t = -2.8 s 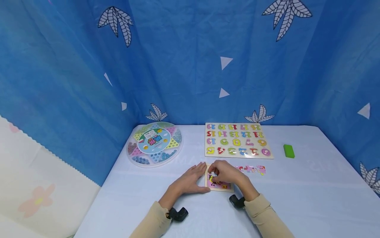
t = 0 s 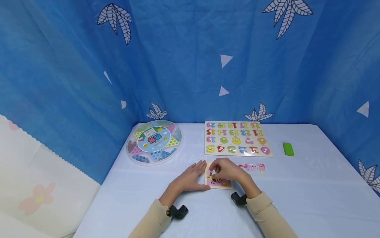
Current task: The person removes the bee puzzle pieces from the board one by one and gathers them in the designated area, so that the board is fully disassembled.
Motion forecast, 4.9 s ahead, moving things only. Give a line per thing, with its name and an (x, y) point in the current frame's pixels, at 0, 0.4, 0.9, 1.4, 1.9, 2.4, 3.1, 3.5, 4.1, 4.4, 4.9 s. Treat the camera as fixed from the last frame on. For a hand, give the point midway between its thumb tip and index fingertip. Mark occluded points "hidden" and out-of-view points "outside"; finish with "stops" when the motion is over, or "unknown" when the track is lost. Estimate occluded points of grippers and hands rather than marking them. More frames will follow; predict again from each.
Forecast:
pink puzzle piece with bee wing tip: (213, 173) (217, 172) (223, 173) (230, 174) (236, 174) (240, 178) (241, 178) (241, 178) (240, 179) hidden hidden
right hand: (211, 176) (216, 176) (222, 176) (229, 176) (235, 177) (239, 181) (241, 182) (241, 182) (239, 182) (234, 180) (222, 178)

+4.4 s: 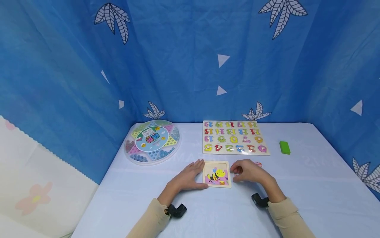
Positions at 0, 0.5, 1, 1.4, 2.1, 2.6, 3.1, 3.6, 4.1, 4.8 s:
puzzle piece with striped bee body: (216, 174) (216, 174) (216, 174) (216, 174) (216, 173) (217, 172) (217, 172) (217, 172) (220, 173) (229, 174)
right hand: (232, 178) (220, 176) (215, 175) (215, 175) (215, 175) (216, 175) (216, 175) (217, 175) (220, 176) (230, 177)

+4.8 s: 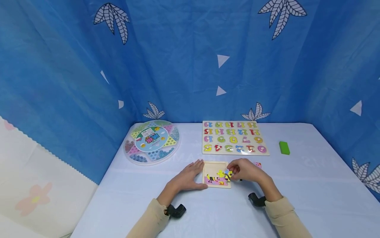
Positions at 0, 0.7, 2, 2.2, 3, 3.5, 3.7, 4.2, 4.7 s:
puzzle piece with striped bee body: (229, 175) (239, 176) (249, 177) (249, 176) (249, 177) hidden hidden hidden hidden
right hand: (229, 177) (240, 179) (250, 179) (250, 179) (249, 179) (242, 180) (240, 180) (231, 177) (221, 177)

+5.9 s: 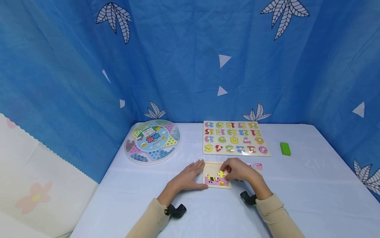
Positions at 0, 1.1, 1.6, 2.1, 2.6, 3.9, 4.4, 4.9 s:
puzzle piece with yellow bee head: (223, 174) (223, 173) (225, 174) (232, 174) (240, 175) (260, 177) stops
right hand: (222, 178) (223, 177) (225, 178) (233, 178) (241, 179) (261, 181) stops

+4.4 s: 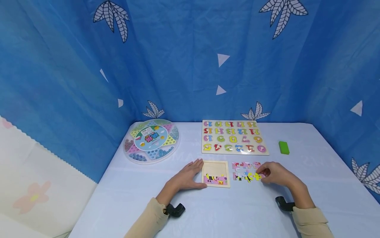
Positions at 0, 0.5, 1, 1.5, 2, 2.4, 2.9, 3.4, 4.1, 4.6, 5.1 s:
right hand: (261, 180) (260, 180) (260, 180) (253, 178) (240, 176) (224, 176) (211, 179) (207, 181) stops

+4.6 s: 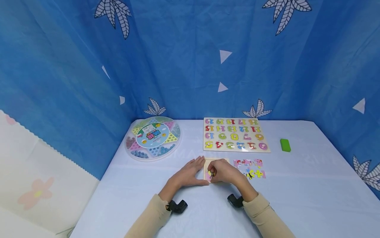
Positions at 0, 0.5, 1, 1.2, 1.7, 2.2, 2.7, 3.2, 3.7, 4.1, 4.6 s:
pink corner puzzle piece with bee tail: (211, 175) (211, 175) (210, 175) (211, 175) (212, 175) (218, 176) (228, 176) (239, 178) (240, 183) stops
right hand: (210, 179) (210, 179) (210, 179) (210, 180) (211, 179) (219, 179) (229, 180) (240, 182) (241, 187) stops

